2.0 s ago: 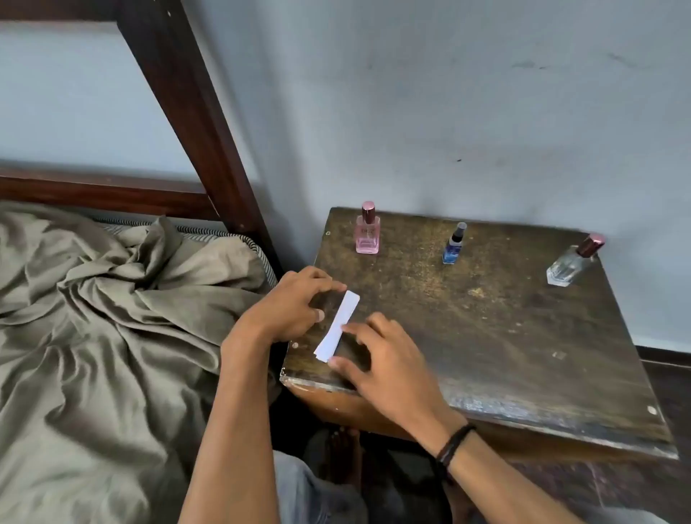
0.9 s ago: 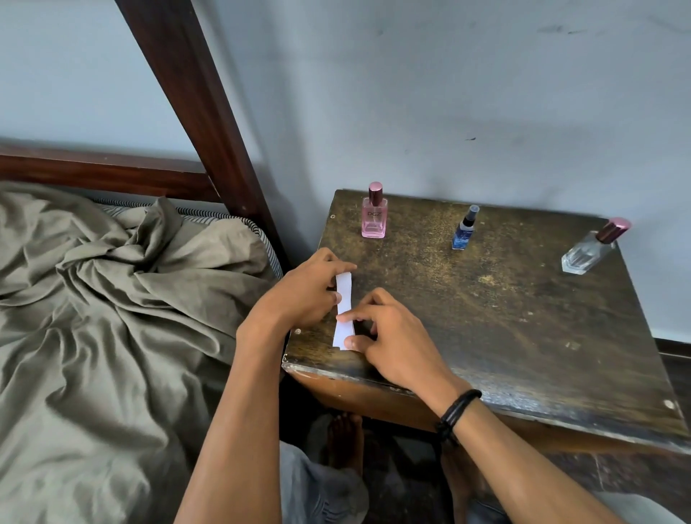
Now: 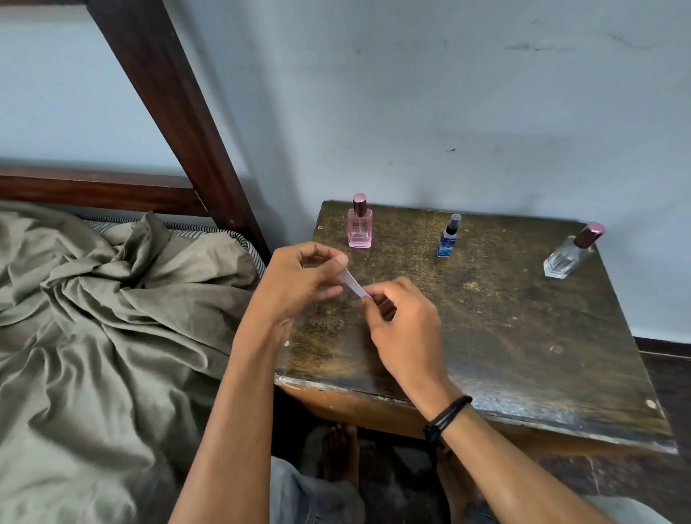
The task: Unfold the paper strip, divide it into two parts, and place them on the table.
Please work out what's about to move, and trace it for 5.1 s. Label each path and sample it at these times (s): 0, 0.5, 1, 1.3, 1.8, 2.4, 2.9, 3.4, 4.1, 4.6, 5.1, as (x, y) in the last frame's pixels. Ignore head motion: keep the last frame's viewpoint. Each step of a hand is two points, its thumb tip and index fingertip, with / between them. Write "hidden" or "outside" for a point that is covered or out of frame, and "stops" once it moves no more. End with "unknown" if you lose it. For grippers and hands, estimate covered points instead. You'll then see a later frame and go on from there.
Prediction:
stack of white paper strips: (355, 286) (351, 289) (359, 311) (358, 313) (334, 322) (334, 338) (341, 335) (340, 333) (332, 325) (338, 335) (338, 335)
single white paper strip: (356, 285) (355, 285) (362, 297) (370, 302) (366, 264) (380, 288) (388, 285) (409, 274) (392, 299) (401, 297) (391, 305)
left hand: (345, 262)/(344, 263) (332, 277)/(342, 257) (349, 289)/(353, 262) (354, 298)/(360, 268) (345, 289)/(349, 282) (350, 308)/(358, 294) (354, 306)/(360, 295) (346, 302)/(357, 291) (339, 289)/(336, 271) (373, 302)/(374, 298) (360, 283)/(371, 279)
right hand: (364, 298)/(361, 293) (358, 310)/(363, 285) (363, 311)/(364, 302) (367, 302)/(365, 305) (375, 296)/(378, 265) (387, 283)/(389, 292) (396, 277)/(395, 282) (421, 272)/(422, 267) (409, 292)/(404, 298) (417, 295)/(415, 297) (415, 319)/(417, 329)

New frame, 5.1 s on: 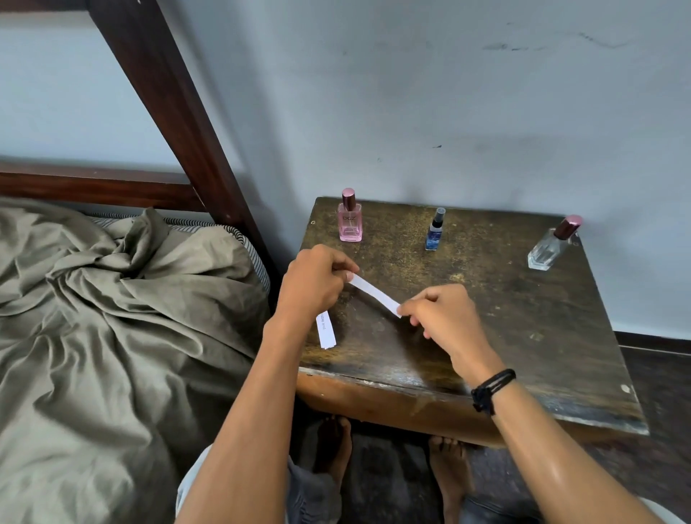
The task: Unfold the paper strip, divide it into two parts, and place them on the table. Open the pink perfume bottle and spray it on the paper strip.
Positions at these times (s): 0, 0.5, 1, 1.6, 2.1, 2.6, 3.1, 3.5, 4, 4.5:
pink perfume bottle: (350, 224) (350, 224) (350, 224) (365, 228) (381, 256) (404, 272) (405, 274) (413, 279) (428, 280) (434, 279)
metallic pink perfume cap: (349, 198) (349, 198) (349, 198) (361, 202) (373, 217) (387, 229) (389, 234) (378, 227) (355, 246) (355, 255)
left hand: (350, 275)/(359, 270) (360, 279)/(360, 274) (363, 224)/(331, 201) (376, 222)/(372, 215) (389, 244)/(388, 233) (405, 260)/(404, 247) (387, 236)/(389, 238) (375, 228)/(375, 233) (362, 249)/(356, 245) (358, 262)/(356, 254)
right hand: (401, 308)/(401, 317) (396, 323)/(415, 320) (399, 296)/(412, 306) (403, 286)/(412, 291) (404, 260)/(414, 249) (410, 259)/(404, 255) (413, 260)/(404, 255) (415, 255)/(404, 256) (427, 256)/(414, 240) (429, 252)/(423, 224)

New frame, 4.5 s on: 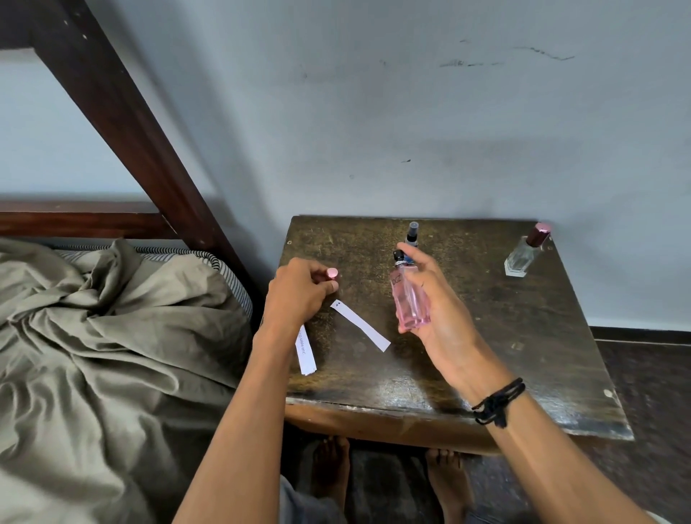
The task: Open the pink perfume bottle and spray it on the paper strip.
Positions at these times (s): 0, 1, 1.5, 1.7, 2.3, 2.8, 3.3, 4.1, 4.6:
single white paper strip: (362, 325) (366, 325) (375, 328) (369, 330) (375, 330) (373, 319) (373, 320) (364, 319) (360, 317)
pink perfume bottle: (409, 297) (414, 301) (418, 304) (419, 307) (420, 309) (402, 317) (394, 328) (396, 326) (386, 340)
left hand: (336, 282)/(334, 273) (343, 308)/(338, 297) (355, 314)/(357, 305) (354, 310)/(359, 301) (356, 298)/(363, 289) (354, 293)/(355, 281) (355, 299)/(358, 286) (342, 293)/(346, 280) (339, 296)/(342, 282)
right hand: (402, 271)/(393, 243) (407, 275)/(397, 254) (414, 274)/(398, 253) (413, 277)/(395, 261) (413, 279)/(395, 266) (384, 309)/(374, 286) (376, 325)/(367, 297) (380, 328)/(372, 300) (369, 343)/(364, 318)

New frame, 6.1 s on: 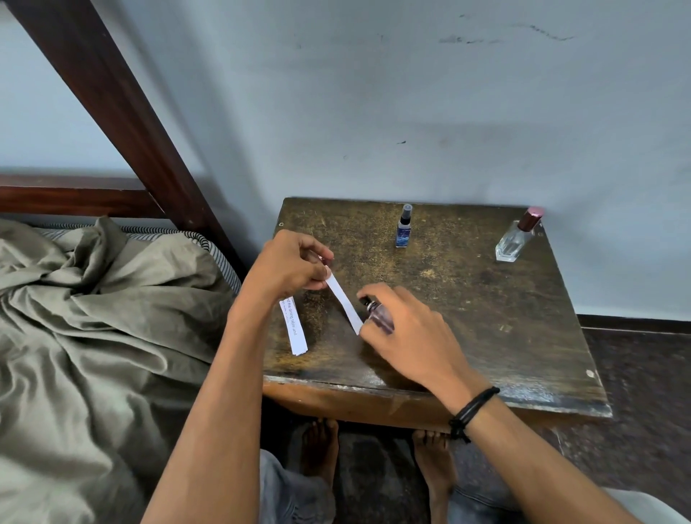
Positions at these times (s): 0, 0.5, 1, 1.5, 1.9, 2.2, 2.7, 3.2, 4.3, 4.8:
single white paper strip: (344, 301) (346, 293) (346, 289) (353, 295) (359, 307) stops
pink perfume bottle: (381, 318) (411, 295) (408, 299) (409, 299) (408, 293) (404, 292) (404, 291) (405, 290) (399, 284) (401, 283)
metallic pink perfume cap: hidden hidden hidden hidden hidden hidden hidden (329, 256) (400, 250) (404, 259)
left hand: (325, 278)/(327, 265) (331, 266)/(333, 253) (339, 256)/(346, 253) (346, 260)/(353, 258) (357, 272)/(363, 268) (352, 276)/(363, 271) (329, 252)/(333, 238) (331, 260)/(338, 250) (400, 256)/(405, 228) (403, 266)/(409, 246)
right hand: (363, 321)/(357, 294) (399, 275)/(401, 253) (391, 279)/(394, 258) (391, 279)/(393, 258) (394, 273)/(398, 254) (394, 284)/(393, 258) (394, 294)/(389, 262) (383, 311)/(398, 264) (386, 294)/(401, 265) (387, 287)/(399, 263)

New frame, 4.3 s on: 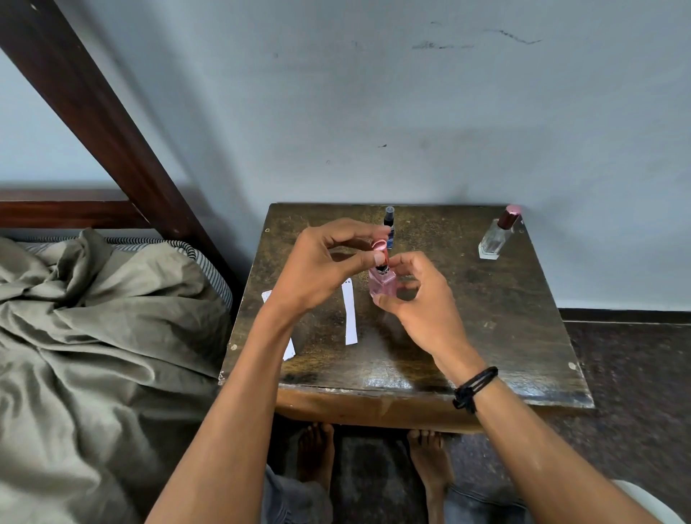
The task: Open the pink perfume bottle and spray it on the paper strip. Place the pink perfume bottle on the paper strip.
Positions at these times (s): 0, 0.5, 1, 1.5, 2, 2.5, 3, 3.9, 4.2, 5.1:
single white paper strip: (350, 311) (350, 311) (350, 311) (350, 311) (350, 311) (350, 311) (350, 311) (348, 305) (345, 293) (365, 267)
pink perfume bottle: (382, 285) (384, 285) (384, 287) (386, 285) (346, 273) (287, 253) (283, 259) stops
metallic pink perfume cap: (380, 252) (385, 261) (386, 262) (389, 260) (352, 245) (295, 224) (295, 232) stops
left hand: (381, 258)/(385, 230) (385, 267)/(390, 248) (385, 270)/(392, 249) (389, 276)/(392, 235) (350, 270)/(351, 244) (299, 248)/(294, 226) (300, 255)/(294, 233) (284, 257)/(276, 232) (274, 275)/(275, 273) (348, 294)/(351, 288)
right hand: (371, 296)/(384, 266) (371, 289)/(382, 265) (373, 289)/(383, 270) (373, 286)/(387, 266) (346, 274)/(356, 250) (359, 274)/(357, 266) (346, 284)/(341, 273) (355, 276)/(351, 271) (358, 274)/(355, 260) (373, 247)/(377, 230)

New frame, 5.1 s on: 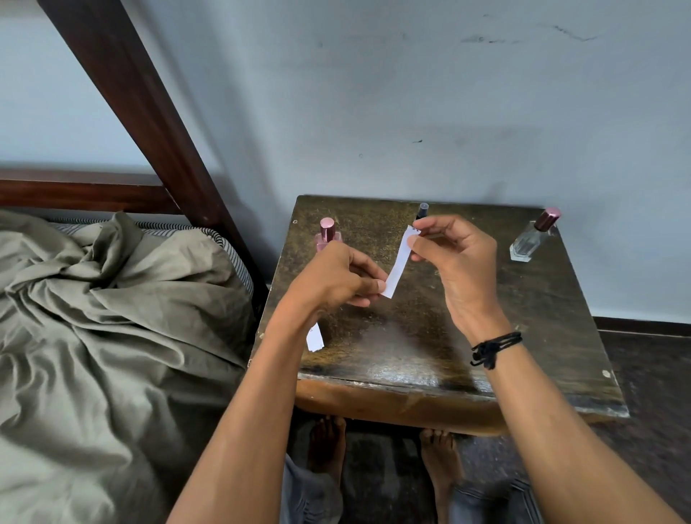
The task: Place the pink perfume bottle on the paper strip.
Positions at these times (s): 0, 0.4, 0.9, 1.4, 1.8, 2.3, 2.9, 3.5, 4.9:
single white paper strip: (401, 263) (403, 257) (409, 257) (409, 262) (408, 265) (395, 276) (381, 289) (349, 271) (335, 259)
pink perfume bottle: (327, 243) (327, 243) (327, 243) (327, 243) (327, 243) (327, 243) (327, 243) (306, 251) (291, 227)
metallic pink perfume cap: (327, 228) (327, 228) (327, 228) (327, 228) (327, 228) (327, 228) (327, 228) (316, 225) (302, 206)
left hand: (380, 289)/(383, 283) (387, 289)/(391, 281) (392, 291)/(393, 284) (393, 295)/(394, 288) (391, 298)/(393, 293) (370, 305)/(373, 304) (313, 265)/(290, 248) (324, 257)/(322, 236) (306, 235)/(307, 213)
right hand: (409, 242)/(415, 226) (408, 239)/(419, 221) (412, 238)/(423, 222) (417, 235)/(427, 224) (416, 237)/(426, 226) (408, 257)/(413, 240) (394, 265)/(392, 256) (357, 245)/(354, 237) (344, 226)/(339, 225)

